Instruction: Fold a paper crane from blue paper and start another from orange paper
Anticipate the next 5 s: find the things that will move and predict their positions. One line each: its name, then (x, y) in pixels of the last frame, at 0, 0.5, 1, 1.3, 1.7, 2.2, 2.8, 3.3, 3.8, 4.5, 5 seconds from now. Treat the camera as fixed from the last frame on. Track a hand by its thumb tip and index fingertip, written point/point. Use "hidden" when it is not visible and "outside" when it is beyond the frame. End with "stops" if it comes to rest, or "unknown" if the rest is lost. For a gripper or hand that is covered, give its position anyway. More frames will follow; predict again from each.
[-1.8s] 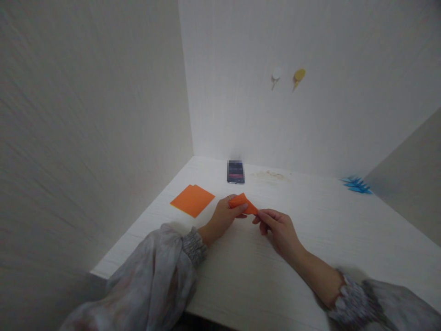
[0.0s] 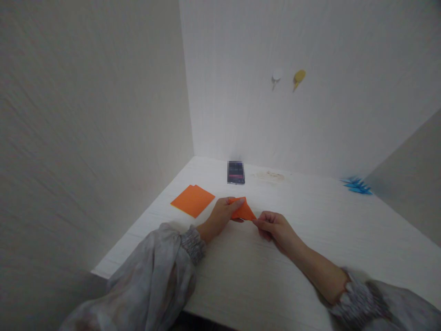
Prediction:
folded orange paper: (243, 210) (243, 210) (247, 215) (249, 219) (250, 221) (249, 222) (248, 218) (246, 216) (238, 209) (243, 213) (243, 212)
left hand: (245, 200)/(247, 208) (244, 199)/(247, 208) (250, 205)/(250, 213) (251, 209)/(247, 213) (252, 208)/(247, 213) (246, 200)/(239, 215) (252, 213)/(249, 210) (248, 211)/(241, 202) (240, 203)/(232, 198) (247, 207)/(237, 201) (246, 206)/(236, 200)
right hand: (254, 220)/(261, 226) (256, 222)/(260, 227) (256, 212)/(256, 224) (250, 219)/(256, 226) (248, 222)/(248, 225) (247, 225)/(248, 228) (247, 223)/(251, 233) (249, 227)/(253, 238) (252, 235)/(257, 241) (250, 228)/(256, 239) (251, 227)/(257, 233)

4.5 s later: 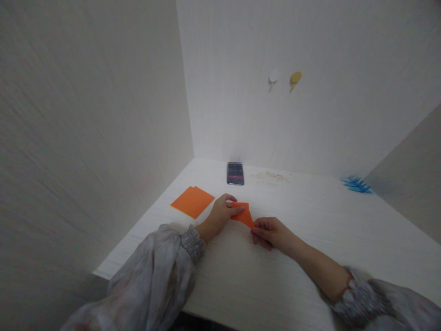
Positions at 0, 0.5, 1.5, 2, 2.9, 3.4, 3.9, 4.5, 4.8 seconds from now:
folded orange paper: (243, 213) (242, 212) (240, 210) (245, 224) (248, 227) stops
left hand: (246, 207)/(236, 202) (245, 207)/(235, 200) (243, 204)/(233, 199) (249, 218)/(243, 210) (249, 229)/(251, 227) (250, 237)/(251, 228) (248, 246)/(253, 236) stops
right hand: (249, 228)/(255, 239) (250, 227)/(256, 233) (252, 226)/(255, 231) (253, 220)/(252, 218) (253, 226)/(246, 224) (250, 229)/(245, 214) (252, 233)/(247, 221) (243, 223)/(245, 214) (244, 219)/(245, 214)

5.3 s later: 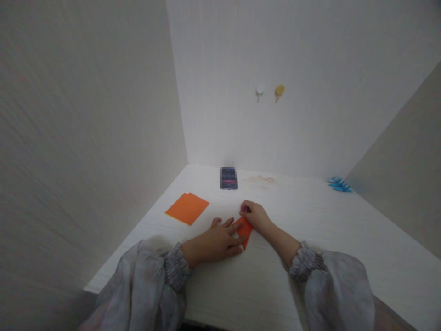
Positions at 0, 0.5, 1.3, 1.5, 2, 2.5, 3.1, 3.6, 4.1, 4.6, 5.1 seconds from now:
folded orange paper: (245, 231) (242, 231) (243, 231) (245, 231) (244, 231) (246, 213) (240, 222) (242, 228) stops
left hand: (242, 252)/(248, 241) (240, 250)/(248, 242) (239, 245)/(247, 241) (243, 242)/(249, 239) (243, 235)/(247, 233) (241, 214)/(234, 210) (238, 218)/(239, 210) (240, 232)/(241, 229) (239, 236)/(240, 234) stops
right hand: (242, 214)/(241, 214) (245, 229)/(243, 216) (246, 210)/(244, 213) (249, 218)/(250, 220) (250, 225)/(252, 223) (252, 215)/(248, 211) (251, 228)/(245, 231) (251, 232)/(244, 234) (252, 235)/(247, 236) (249, 228)/(248, 230) (254, 246)/(248, 236)

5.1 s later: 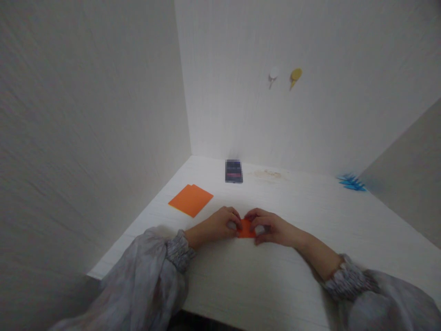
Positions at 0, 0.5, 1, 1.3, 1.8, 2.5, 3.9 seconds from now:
right hand: (257, 246)/(251, 234) (253, 229)/(249, 231) (250, 226)/(250, 229) stops

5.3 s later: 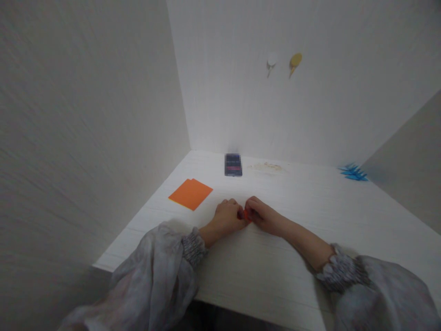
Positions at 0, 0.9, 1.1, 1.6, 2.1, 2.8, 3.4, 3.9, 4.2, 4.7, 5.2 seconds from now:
folded orange paper: (246, 216) (246, 220) (248, 218) (248, 218) (249, 218) (254, 218) (257, 222) (259, 226) (257, 221) (255, 218) (252, 223)
left hand: (249, 220)/(242, 221) (248, 229)/(244, 217) (248, 229)/(244, 216) (247, 229)/(244, 216) (246, 230)/(246, 217) (244, 217)/(245, 205) (244, 214)/(245, 205) (250, 221)/(248, 214) (248, 215)/(246, 207) (248, 210)/(245, 199) (242, 212)/(245, 207)
right hand: (253, 216)/(250, 217) (250, 218)/(251, 216) (246, 223)/(249, 216) (253, 220)/(252, 212) (259, 217)/(251, 210) (258, 219)/(254, 210) (257, 223)/(257, 211) (257, 226)/(254, 214) (254, 219)/(256, 215) (256, 209)/(254, 209) (254, 215)/(247, 215)

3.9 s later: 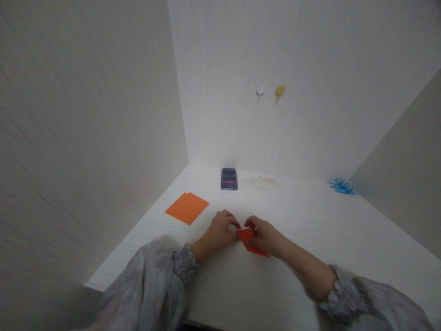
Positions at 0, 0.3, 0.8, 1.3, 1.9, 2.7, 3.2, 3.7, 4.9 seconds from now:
folded orange paper: (250, 241) (249, 236) (246, 233) (244, 238) (240, 232) (239, 239) stops
left hand: (241, 236)/(240, 229) (240, 230)/(238, 221) (239, 224)/(237, 214) (234, 226)/(237, 222) (233, 230)/(236, 225) (234, 242)/(240, 232) stops
right hand: (249, 241)/(246, 229) (246, 234)/(248, 230) (248, 223)/(246, 224) (246, 230)/(239, 230) (246, 235)/(246, 238) (250, 239)/(247, 242) stops

